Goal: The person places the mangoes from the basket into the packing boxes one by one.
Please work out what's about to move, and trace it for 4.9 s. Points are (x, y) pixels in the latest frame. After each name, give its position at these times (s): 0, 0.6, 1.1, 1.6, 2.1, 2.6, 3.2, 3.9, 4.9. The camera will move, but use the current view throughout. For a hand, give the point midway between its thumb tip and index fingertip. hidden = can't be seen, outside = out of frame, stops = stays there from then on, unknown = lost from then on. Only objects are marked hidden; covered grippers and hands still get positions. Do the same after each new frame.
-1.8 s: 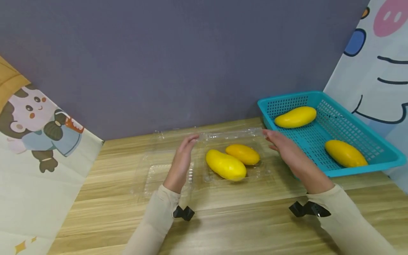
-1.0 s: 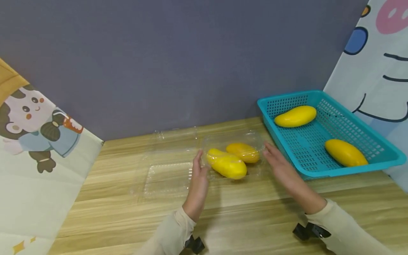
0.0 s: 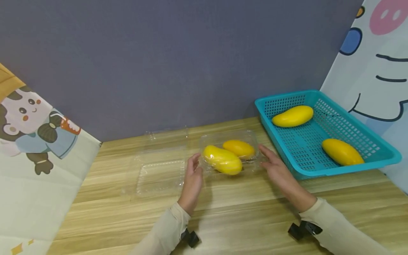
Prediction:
left hand: (202, 160) (204, 169) (208, 173) stops
right hand: (264, 153) (267, 157) (264, 166) stops

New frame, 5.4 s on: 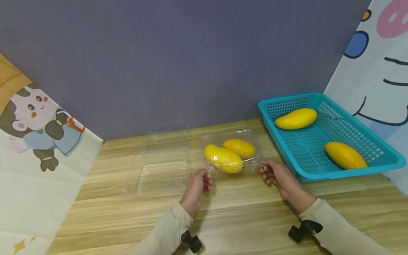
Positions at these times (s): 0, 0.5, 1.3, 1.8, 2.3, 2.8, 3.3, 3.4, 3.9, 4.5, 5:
clear plastic clamshell box with two mangoes: (231, 154) (231, 154) (232, 153) (232, 152) (231, 148) (231, 141) (232, 135) (232, 134) (232, 130) stops
left hand: (210, 174) (211, 174) (232, 182) (228, 178) (227, 172) (227, 162) (226, 152) (226, 151) (227, 146) stops
right hand: (266, 167) (265, 167) (249, 170) (245, 172) (244, 166) (243, 157) (242, 149) (242, 147) (242, 141) stops

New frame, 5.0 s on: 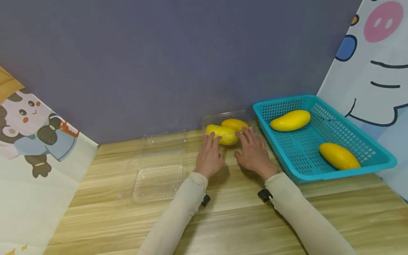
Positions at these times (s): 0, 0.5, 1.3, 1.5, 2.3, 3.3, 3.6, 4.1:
left hand: (222, 146) (222, 146) (222, 146) (224, 150) (151, 159) (128, 174) (133, 175) unknown
right hand: (238, 142) (239, 143) (238, 145) (239, 147) (236, 170) (247, 167) (261, 147) unknown

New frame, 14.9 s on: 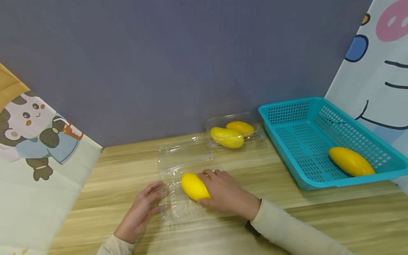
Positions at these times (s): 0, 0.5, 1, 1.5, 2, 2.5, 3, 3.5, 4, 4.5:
yellow mango: (198, 188) (199, 190) (196, 190) (191, 192) (185, 194) (183, 195) (184, 195) (184, 195) (186, 195) (187, 195)
right hand: (199, 189) (202, 187) (201, 192) (195, 194) (188, 197) (187, 197) (186, 196) (185, 199) (191, 195) (224, 176)

